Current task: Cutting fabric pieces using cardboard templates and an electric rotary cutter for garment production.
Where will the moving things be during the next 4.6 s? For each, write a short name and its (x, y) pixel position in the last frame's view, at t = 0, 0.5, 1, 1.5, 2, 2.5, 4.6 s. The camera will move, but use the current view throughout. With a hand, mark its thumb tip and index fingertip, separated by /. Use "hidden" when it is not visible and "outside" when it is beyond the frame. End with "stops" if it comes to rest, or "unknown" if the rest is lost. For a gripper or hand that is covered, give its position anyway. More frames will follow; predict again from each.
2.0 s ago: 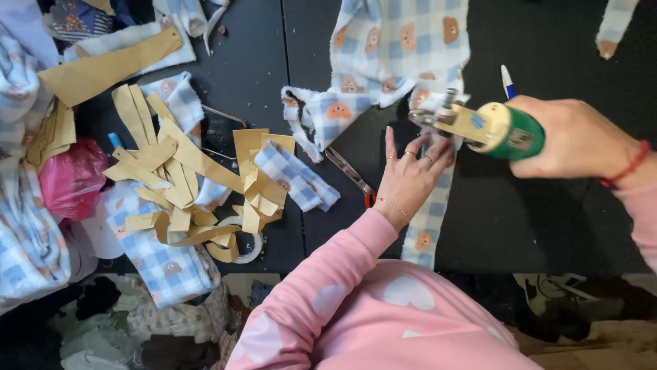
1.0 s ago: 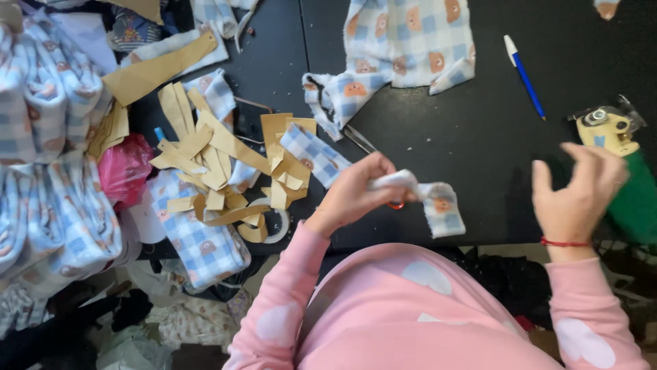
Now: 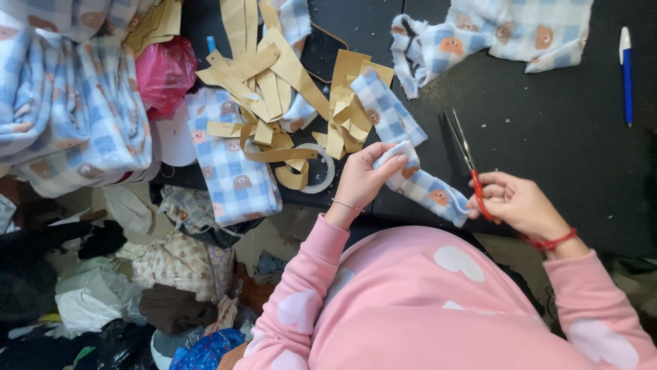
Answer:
red-handled scissors: (472, 171) (454, 200) (450, 195) (434, 176) (437, 174) (437, 168) hidden
bear-print fleece strip: (423, 185) (418, 182) (415, 181) (411, 175) (414, 174) (414, 174) (341, 159)
left hand: (403, 158)/(403, 152) (396, 148)/(397, 144) (398, 148)/(397, 143) (400, 150)/(403, 143) (404, 150)/(406, 147) (409, 153)/(412, 153) (481, 166)/(482, 151)
right hand: (478, 201)/(474, 183) (448, 243)/(459, 207) (439, 234)/(459, 194) (420, 221)/(440, 177) (426, 218)/(443, 187) (422, 212)/(446, 180) unknown

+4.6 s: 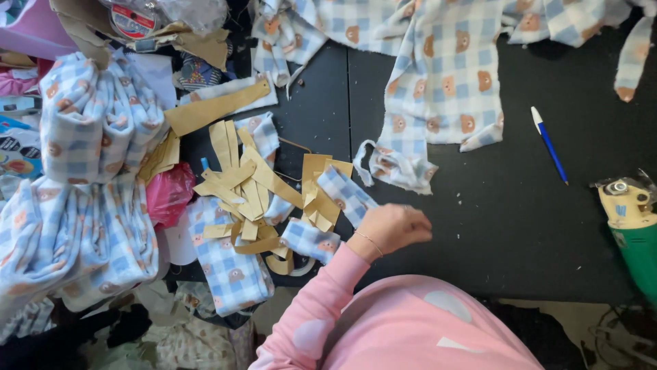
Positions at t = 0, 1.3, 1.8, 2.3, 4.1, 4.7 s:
blue pen with white cap: (549, 145) (549, 145) (549, 145) (549, 145) hidden (615, 334)
large blue checked bear-print fleece: (447, 82) (447, 82) (447, 82) (457, 68) (495, 170) (475, 184)
ragged fleece scrap: (368, 162) (153, 318) hidden hidden hidden hidden
left hand: (423, 234)/(422, 220) (159, 328)/(140, 334) (316, 244)/(319, 243) (416, 179)/(403, 161) (405, 331)/(408, 339) outside

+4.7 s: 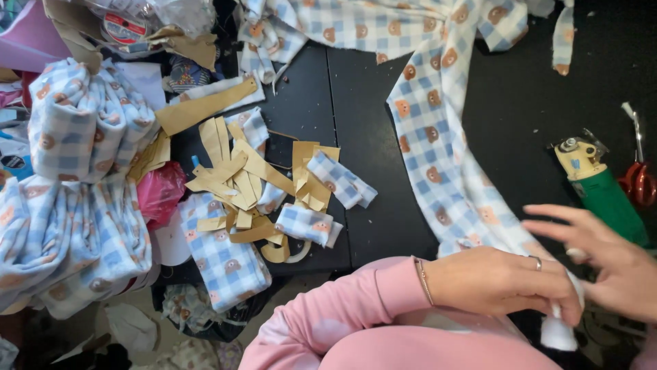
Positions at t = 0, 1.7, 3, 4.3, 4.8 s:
blue pen with white cap: (575, 253) hidden (480, 124) (508, 128) (477, 104)
large blue checked bear-print fleece: (447, 154) (429, 172) (427, 154) (433, 157) (433, 147)
small folded fleece piece: (558, 331) (472, 297) hidden hidden (352, 137)
left hand: (548, 316)/(559, 319) (455, 298)/(464, 287) (402, 166)/(398, 155) (389, 153)/(392, 149) (405, 125)/(394, 113)

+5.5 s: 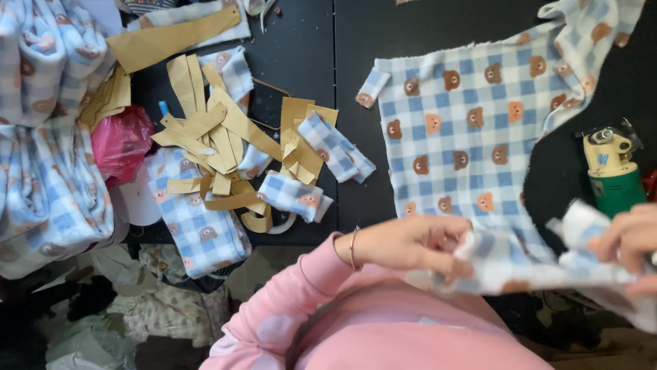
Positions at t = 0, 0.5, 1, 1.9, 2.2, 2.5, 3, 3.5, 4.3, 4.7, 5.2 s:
blue pen with white cap: (534, 78) (532, 81) (528, 86) (544, 191) (539, 195) (522, 176) (423, 165) (432, 168) (434, 175) (443, 167) (437, 172)
large blue checked bear-print fleece: (467, 149) (455, 141) (458, 136) (461, 140) (459, 140) (441, 133) stops
small folded fleece piece: (373, 86) (373, 86) (379, 97) (308, 81) stops
tapered cardboard template: hidden hidden hidden hidden hidden hidden hidden (159, 129) (170, 99) (103, 94) (160, 107)
left hand: (464, 269)/(457, 260) (401, 112)/(395, 97) (375, 99)/(364, 96) (413, 227)/(409, 214) (406, 238)/(405, 224) (398, 237)/(390, 233) (339, 251)/(330, 246) (336, 243)/(327, 239) (215, 116)/(192, 108) (137, 113)/(108, 96) (163, 120)/(146, 102)
right hand: (628, 283)/(634, 266) (507, 100)/(506, 91) (501, 95)/(502, 86) (515, 198)/(529, 195) (514, 204)/(527, 200) (498, 173)/(500, 177) (421, 143)/(414, 171) (437, 141)/(421, 167) (428, 147)/(422, 177) (443, 137)/(431, 169) (423, 142)/(419, 172)

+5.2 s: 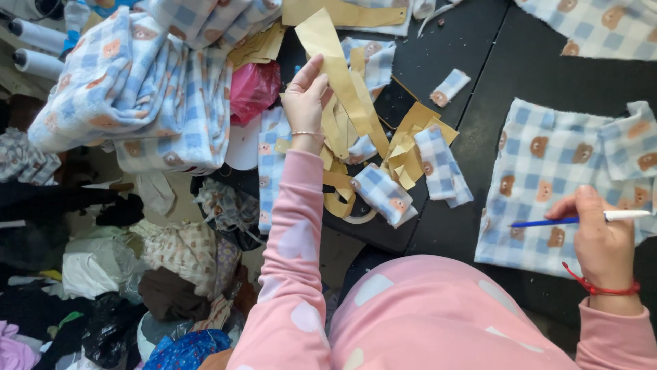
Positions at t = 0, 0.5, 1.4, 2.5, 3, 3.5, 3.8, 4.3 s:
blue pen with white cap: (578, 220) (536, 188) (539, 206) (571, 226) (549, 209) (545, 211) (545, 210) (552, 210)
tapered cardboard template: (334, 64) (485, 171) (492, 188) (522, 222) (511, 217) (517, 218) (520, 218) (523, 219)
left hand: (326, 76)/(319, 56) (466, 167)/(464, 142) (489, 183)/(486, 157) (519, 228)/(514, 206) (471, 231)/(475, 224) (492, 231)/(503, 219) (499, 249)/(526, 207) (500, 255)/(524, 203)
right hand: (581, 187)/(552, 214) (494, 180)/(496, 176) (487, 205)/(498, 199) (537, 216)/(538, 213) (522, 209)/(523, 207) (522, 210)/(525, 207) (524, 208)/(529, 205) (528, 208)/(533, 205)

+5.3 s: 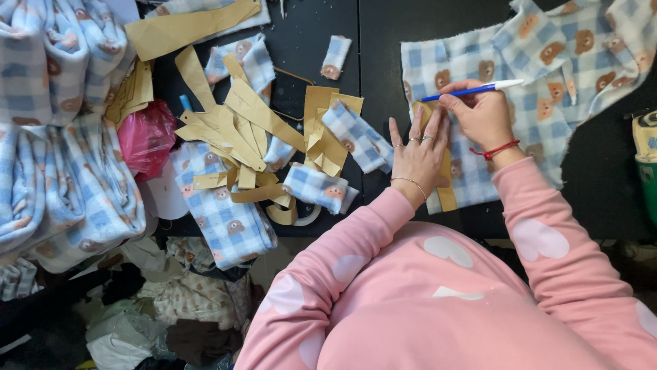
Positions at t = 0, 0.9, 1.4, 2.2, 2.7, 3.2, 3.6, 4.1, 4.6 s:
blue pen with white cap: (472, 90) (477, 134) (568, 124) (575, 103) (586, 115) (514, 137) (495, 142) (486, 140) (481, 134)
tapered cardboard template with punched hole: (265, 115) (265, 115) (265, 115) (265, 115) (255, 70) (474, 145) (469, 147) (466, 145) (464, 141)
left hand: (443, 186)/(447, 118) (441, 184)/(441, 113) (448, 203)/(449, 126) (245, 116)/(236, 116) (282, 92)/(266, 102) (444, 135)/(439, 126) (429, 146)/(433, 140) (431, 148)/(441, 142) (446, 145)/(459, 132)
right hand: (446, 97)/(447, 91) (461, 121)/(460, 111) (549, 138)/(564, 149) (561, 114)/(566, 124) (553, 126)/(550, 118) (482, 152)/(494, 138) (474, 155)/(482, 150) (471, 152)/(481, 146) (467, 149)/(479, 143)

